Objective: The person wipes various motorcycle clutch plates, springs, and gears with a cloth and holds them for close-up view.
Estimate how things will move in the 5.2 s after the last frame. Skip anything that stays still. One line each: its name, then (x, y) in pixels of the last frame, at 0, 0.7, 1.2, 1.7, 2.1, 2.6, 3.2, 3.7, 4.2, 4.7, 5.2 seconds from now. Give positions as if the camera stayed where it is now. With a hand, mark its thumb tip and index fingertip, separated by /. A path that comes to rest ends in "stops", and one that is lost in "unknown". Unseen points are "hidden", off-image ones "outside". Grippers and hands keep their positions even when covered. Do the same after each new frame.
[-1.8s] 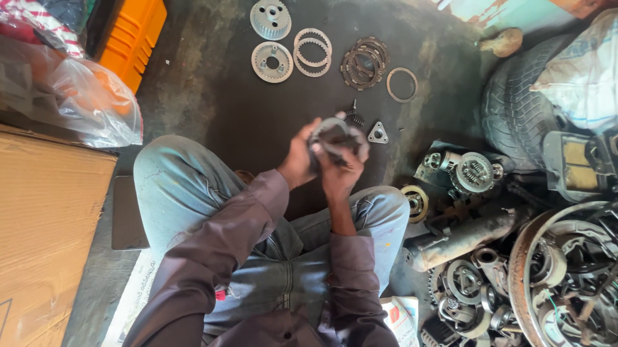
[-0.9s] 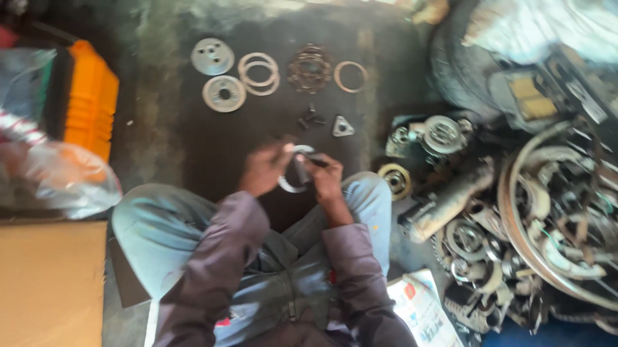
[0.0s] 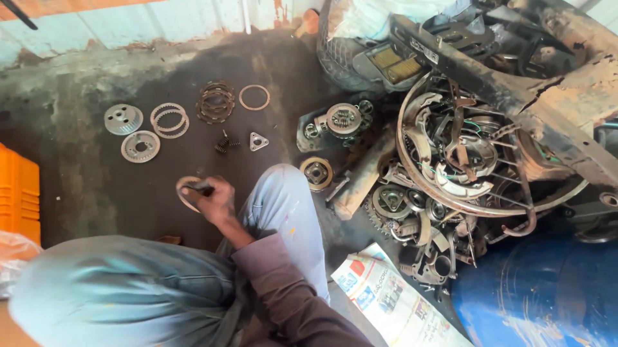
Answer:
toothed steel clutch plate: (194, 194) (195, 199) (183, 210) (169, 222) (155, 213) (151, 210) (149, 213) (146, 214) (151, 216) (154, 211) (157, 211)
small folded piece of sandpaper: (200, 186) (196, 194) (185, 199) (172, 205) (170, 204) (170, 197) (172, 205) (169, 207) (171, 206) (176, 198) (177, 200)
left hand: (83, 307)/(63, 308) (19, 288)/outside (157, 213)/(142, 204) (145, 201)/(178, 202) (126, 202)/(146, 195) (131, 206)/(137, 198) (129, 205)/(132, 199) (127, 206)/(129, 199) (133, 208)/(133, 200) outside outside
right hand: (185, 192)/(197, 188) (179, 198)/(187, 197) (164, 221)/(162, 218) (170, 196)/(171, 195) (169, 197)/(169, 196) (170, 195)/(169, 190) (166, 201)/(167, 197) (162, 202)/(166, 197) (165, 201)/(167, 198) (168, 196)/(170, 194) (169, 197)/(171, 194)

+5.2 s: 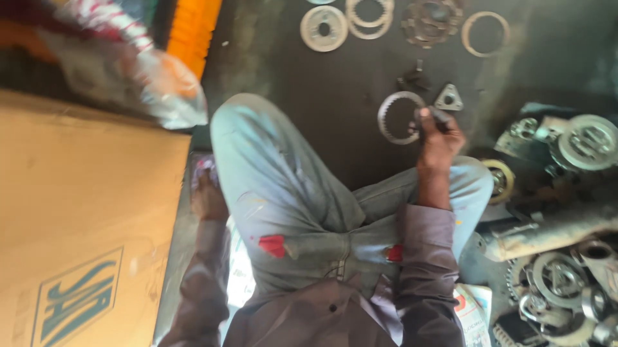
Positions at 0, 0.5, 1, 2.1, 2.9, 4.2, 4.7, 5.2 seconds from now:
toothed steel clutch plate: (402, 118) (404, 115) (408, 110) (380, 93) (388, 95) (328, 53) (373, 81) (392, 115)
small folded piece of sandpaper: (429, 120) (435, 118) (434, 124) (431, 112) (433, 119) (378, 143) stops
brown cloth rag: hidden hidden hidden hidden hidden hidden (382, 127) (427, 93)
left hand: (218, 181)/(208, 171) (343, 124)/(324, 98) (394, 85)/(401, 93) (354, 71)/(392, 70) (367, 75)/(397, 70) (283, 41)/(335, 18) (343, 65)/(380, 53) (391, 86)/(420, 88)
right hand: (424, 112)/(427, 110) (427, 111)/(431, 108) (437, 113)/(434, 108) (425, 130)/(438, 101) (427, 118)/(433, 110) (332, 152)/(321, 134) (370, 120)/(377, 108) (421, 112)/(438, 92)

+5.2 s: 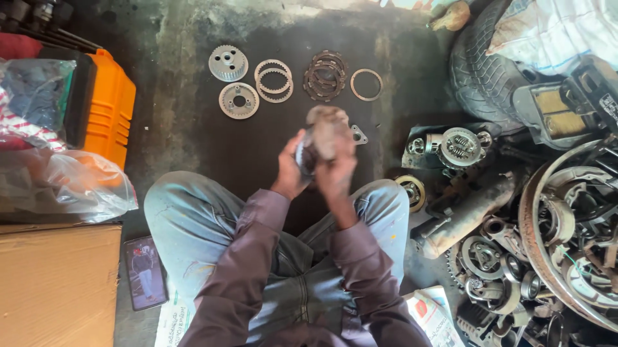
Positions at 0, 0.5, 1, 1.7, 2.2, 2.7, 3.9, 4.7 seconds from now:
toothed steel clutch plate: (307, 154) (300, 143) (314, 155) (329, 155) (356, 159) (334, 159) (292, 156) (318, 169)
brown cloth rag: (327, 130) (316, 150) (332, 129) (330, 165) (351, 160) (347, 160) (337, 163) (321, 164)
left hand: (298, 131)/(322, 127) (275, 123)/(305, 113) (301, 136)/(322, 135) (313, 145)/(328, 126) (329, 152)/(332, 134) (312, 140)/(340, 133) (282, 118)/(286, 116) (326, 193)/(303, 147)
right hand: (328, 146)/(335, 128) (325, 184)/(305, 170) (338, 161)/(333, 128) (326, 171)/(324, 155) (379, 155)/(359, 147) (345, 154)/(356, 145) (331, 175)/(320, 161) (327, 162)/(329, 153)

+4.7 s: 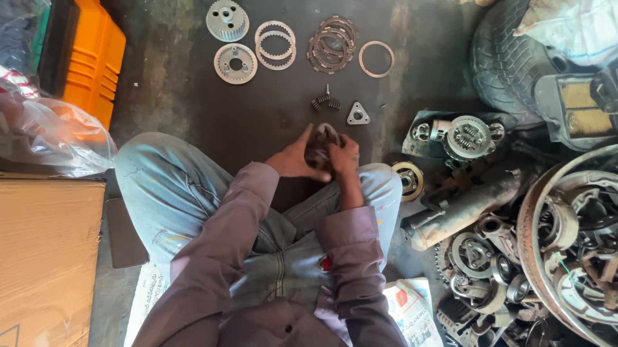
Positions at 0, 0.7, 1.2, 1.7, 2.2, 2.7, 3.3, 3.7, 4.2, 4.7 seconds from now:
toothed steel clutch plate: (319, 150) (290, 129) (287, 34) (289, 42) (289, 38) (283, 44) stops
toothed steel clutch plate: (276, 51) (276, 51) (276, 51) (289, 45) (289, 40) (286, 48) hidden hidden hidden hidden
toothed steel clutch plate: (275, 40) (275, 40) (275, 40) (289, 38) (289, 37) (286, 47) hidden hidden hidden hidden
brown cloth rag: (324, 145) (336, 142) (318, 152) (317, 155) (318, 154) (319, 154) (326, 133) (338, 149) (341, 154) (336, 131)
black coil spring: (316, 106) (316, 106) (316, 106) (316, 106) (316, 106) (321, 111) (316, 130) (315, 120) (315, 125) (309, 125)
left hand: (325, 176)/(307, 125) (308, 145)/(276, 106) (301, 75)/(274, 19) (290, 76)/(298, 27) (302, 76)/(310, 27) (324, 122)/(325, 105) (316, 141)/(321, 114) (315, 134)/(321, 103) (314, 140)/(325, 106) (314, 136)/(317, 105)
right hand: (331, 144)/(335, 134) (344, 144)/(346, 139) (326, 148)/(328, 141) (325, 152)/(324, 149) (327, 152)/(327, 147) (327, 151)/(333, 140) (337, 147)/(342, 150) (364, 145)/(352, 139) (361, 139)/(343, 138) (365, 138)/(344, 119)

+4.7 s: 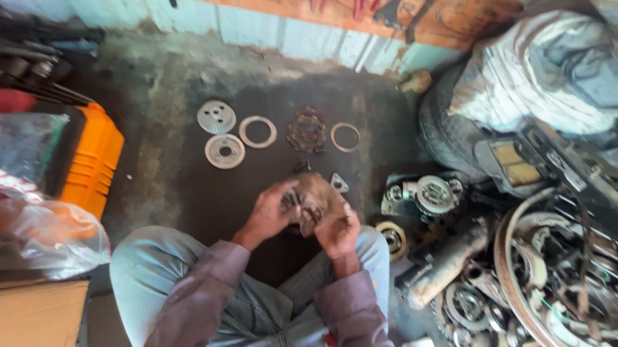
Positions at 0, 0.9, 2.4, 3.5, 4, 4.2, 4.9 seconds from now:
brown cloth rag: (317, 201) (295, 224) (309, 210) (314, 208) (314, 210) (311, 215) (323, 200)
black coil spring: (293, 199) (277, 176) (298, 200) (306, 199) (305, 199) (303, 196) (290, 205)
left hand: (297, 208)/(298, 180) (286, 177)/(283, 167) (306, 212)/(298, 169) (303, 206)/(303, 197) (307, 208)/(304, 199) (305, 204)/(306, 196) (308, 203)/(309, 200)
right hand: (343, 206)/(323, 190) (296, 227)/(283, 216) (309, 201)/(305, 203) (318, 201)/(310, 196) (316, 202)/(308, 197) (322, 199)/(315, 195) (314, 206)/(318, 198)

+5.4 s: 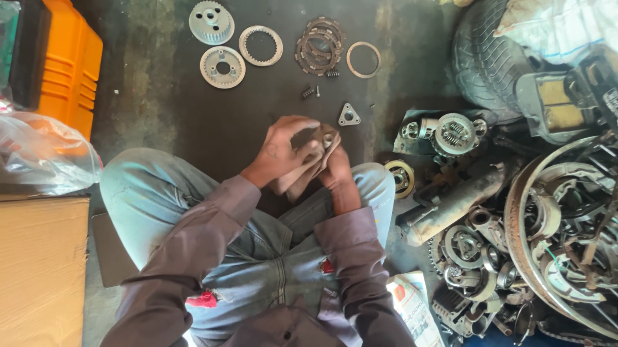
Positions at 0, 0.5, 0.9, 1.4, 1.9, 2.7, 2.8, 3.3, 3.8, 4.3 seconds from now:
brown cloth rag: (311, 162) (319, 144) (316, 150) (318, 144) (326, 146) (340, 135) (339, 136) (292, 134) (306, 146) (309, 148)
black coil spring: (323, 141) (303, 116) (306, 127) (299, 126) hidden hidden hidden hidden hidden (302, 122)
left hand: (312, 145)/(317, 126) (309, 125)/(310, 113) (312, 134)/(313, 118) (308, 121)/(304, 126) (306, 130)/(306, 129) (312, 151)/(308, 142) (305, 141)/(302, 135) (284, 126)/(284, 141) (288, 117)/(298, 107) (301, 113)/(299, 106)
right hand: (326, 137)/(315, 133) (337, 131)/(331, 128) (325, 136)/(321, 128) (317, 143)/(316, 137) (345, 132)/(341, 123) (377, 133)/(367, 120) (372, 133)/(362, 121) (313, 141)/(319, 125) (318, 136)/(322, 122) (318, 133)/(321, 133)

